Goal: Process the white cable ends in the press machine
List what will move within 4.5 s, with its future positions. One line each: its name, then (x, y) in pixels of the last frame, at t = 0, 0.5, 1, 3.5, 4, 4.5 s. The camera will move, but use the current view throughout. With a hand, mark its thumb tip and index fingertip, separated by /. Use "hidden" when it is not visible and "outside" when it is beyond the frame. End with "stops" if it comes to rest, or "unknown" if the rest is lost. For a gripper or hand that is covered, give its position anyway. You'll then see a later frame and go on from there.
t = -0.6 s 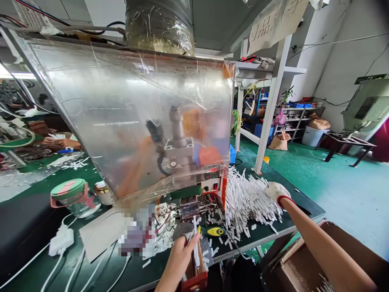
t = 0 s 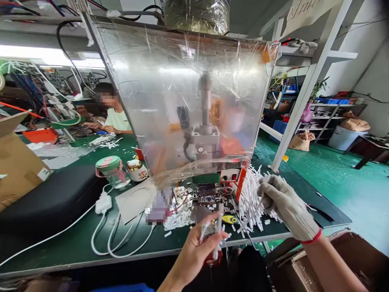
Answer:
bunch of white cables: (204, 233) (194, 247) (163, 250) (201, 217) (175, 242) (174, 250)
short white cable: (218, 230) (208, 237) (176, 251) hidden hidden hidden
short white cable: hidden (214, 242) (214, 231) (209, 222) (184, 238) (183, 248)
left hand: (220, 233)/(224, 242) (212, 243)/(219, 256) (180, 243)/(187, 256) (214, 214)/(210, 223) (187, 228)/(186, 244) (187, 235)/(191, 242)
right hand: (261, 183)/(262, 186) (214, 218)/(215, 227) (210, 212)/(209, 225) unknown

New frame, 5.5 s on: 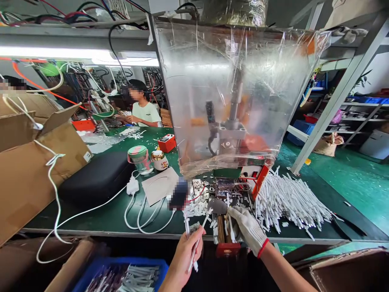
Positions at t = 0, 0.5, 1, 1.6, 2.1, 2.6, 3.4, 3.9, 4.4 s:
bunch of white cables: (190, 238) (192, 237) (211, 230) (222, 209) (198, 220) (189, 232) (198, 216) (224, 208) (197, 219)
short white cable: (199, 238) (202, 235) (226, 240) hidden hidden hidden hidden hidden hidden
short white cable: (230, 219) (230, 219) (232, 215) (232, 216) (206, 217) (202, 227) hidden hidden hidden
short white cable: hidden hidden hidden hidden (237, 219) (229, 216) (233, 216) (232, 215) (205, 224)
left hand: (204, 226)/(205, 237) (206, 225)/(206, 236) (222, 242)/(215, 245) (235, 208)/(230, 216) (209, 210)/(204, 225) (204, 223)/(202, 238) (210, 226)/(206, 237) (236, 209)/(232, 215) (208, 212)/(204, 226)
right hand: (227, 209)/(230, 217) (228, 204)/(231, 213) (239, 238)/(246, 245) (277, 180)/(279, 183) (234, 207)/(237, 215) (227, 204)/(231, 209) (269, 210)/(269, 219) (275, 182)/(278, 184) (227, 205)/(231, 218)

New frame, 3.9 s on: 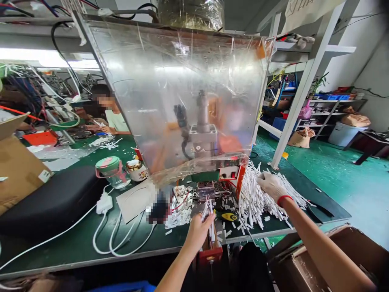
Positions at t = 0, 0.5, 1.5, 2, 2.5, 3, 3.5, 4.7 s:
bunch of white cables: (205, 214) (174, 232) (189, 240) (177, 230) (200, 217) (168, 239) (167, 241) (200, 221)
short white cable: (212, 221) (179, 237) (202, 247) hidden hidden hidden hidden hidden
short white cable: hidden (213, 231) (209, 221) (209, 221) (207, 221) (178, 238) (177, 241) hidden
left hand: (217, 213)/(214, 219) (185, 222)/(183, 237) (203, 250)/(200, 260) (188, 224)/(185, 232) (213, 212)/(211, 225) (182, 228)/(187, 232) (181, 233)/(185, 240) (212, 219)/(211, 222)
right hand: (255, 180)/(257, 182) (208, 211)/(213, 223) unknown

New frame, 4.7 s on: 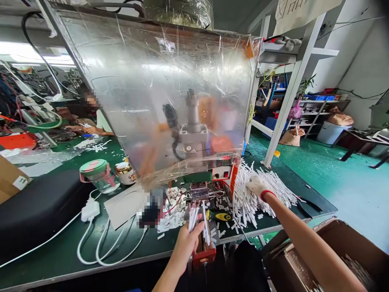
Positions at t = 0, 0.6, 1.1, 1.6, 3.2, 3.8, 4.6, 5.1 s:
bunch of white cables: (193, 222) (175, 231) (173, 238) (163, 246) (168, 239) (174, 227) (166, 241) (152, 239)
short white cable: (205, 223) (185, 227) (184, 231) (177, 240) hidden hidden hidden hidden
short white cable: hidden hidden hidden (205, 226) (202, 223) (184, 225) (186, 233) hidden
short white cable: hidden hidden hidden hidden hidden (216, 228) (201, 223) (202, 222)
left hand: (206, 219)/(204, 222) (187, 223)/(185, 237) (186, 228)/(185, 243) (179, 235)/(180, 250) (182, 228)/(178, 240) (187, 217)/(186, 232) (181, 239)/(178, 255) (172, 239)/(170, 248)

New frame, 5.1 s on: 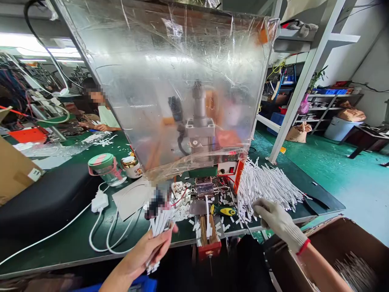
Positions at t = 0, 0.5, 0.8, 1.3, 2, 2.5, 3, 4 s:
bunch of white cables: (159, 231) (172, 228) (180, 226) (167, 239) (189, 233) (170, 229) (199, 213) (161, 246)
short white cable: (207, 216) (198, 218) (191, 219) (178, 230) (204, 238) hidden hidden hidden
short white cable: hidden hidden (222, 223) (208, 216) (209, 216) (209, 216) (208, 217) (170, 243)
right hand: (250, 209)/(252, 217) (249, 205)/(252, 210) (220, 215)/(224, 228) (205, 208)/(209, 218) (213, 225)/(222, 233) (252, 199)/(255, 205) (245, 178)/(247, 182) (204, 202)/(210, 207)

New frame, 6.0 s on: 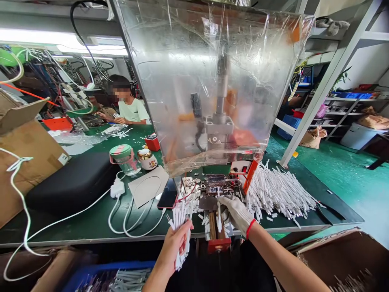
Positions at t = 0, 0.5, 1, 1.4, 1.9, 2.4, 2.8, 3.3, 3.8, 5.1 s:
bunch of white cables: (181, 227) (182, 228) (185, 225) (198, 225) (185, 219) (205, 209) (185, 225) (177, 230) (189, 226) (203, 210)
short white cable: (189, 223) (192, 222) (199, 218) (212, 226) hidden hidden hidden hidden hidden hidden
short white cable: (219, 211) (219, 212) (220, 214) (220, 212) (220, 212) (212, 212) (196, 223) (187, 230) (201, 225) hidden
short white cable: hidden hidden hidden hidden hidden hidden (224, 217) (220, 213) (217, 214) (209, 210)
left hand: (192, 220)/(190, 231) (192, 221)/(190, 231) (198, 221)/(195, 233) (211, 228)/(202, 239) (198, 215)/(196, 222) (217, 207)/(215, 216) (199, 219)/(196, 228) (190, 222)/(189, 234) (202, 229)/(197, 239) (214, 207)/(210, 218)
right hand: (217, 198)/(221, 204) (217, 199)/(221, 204) (219, 196)/(223, 203) (220, 213)/(227, 220) (262, 188)/(261, 189) unknown

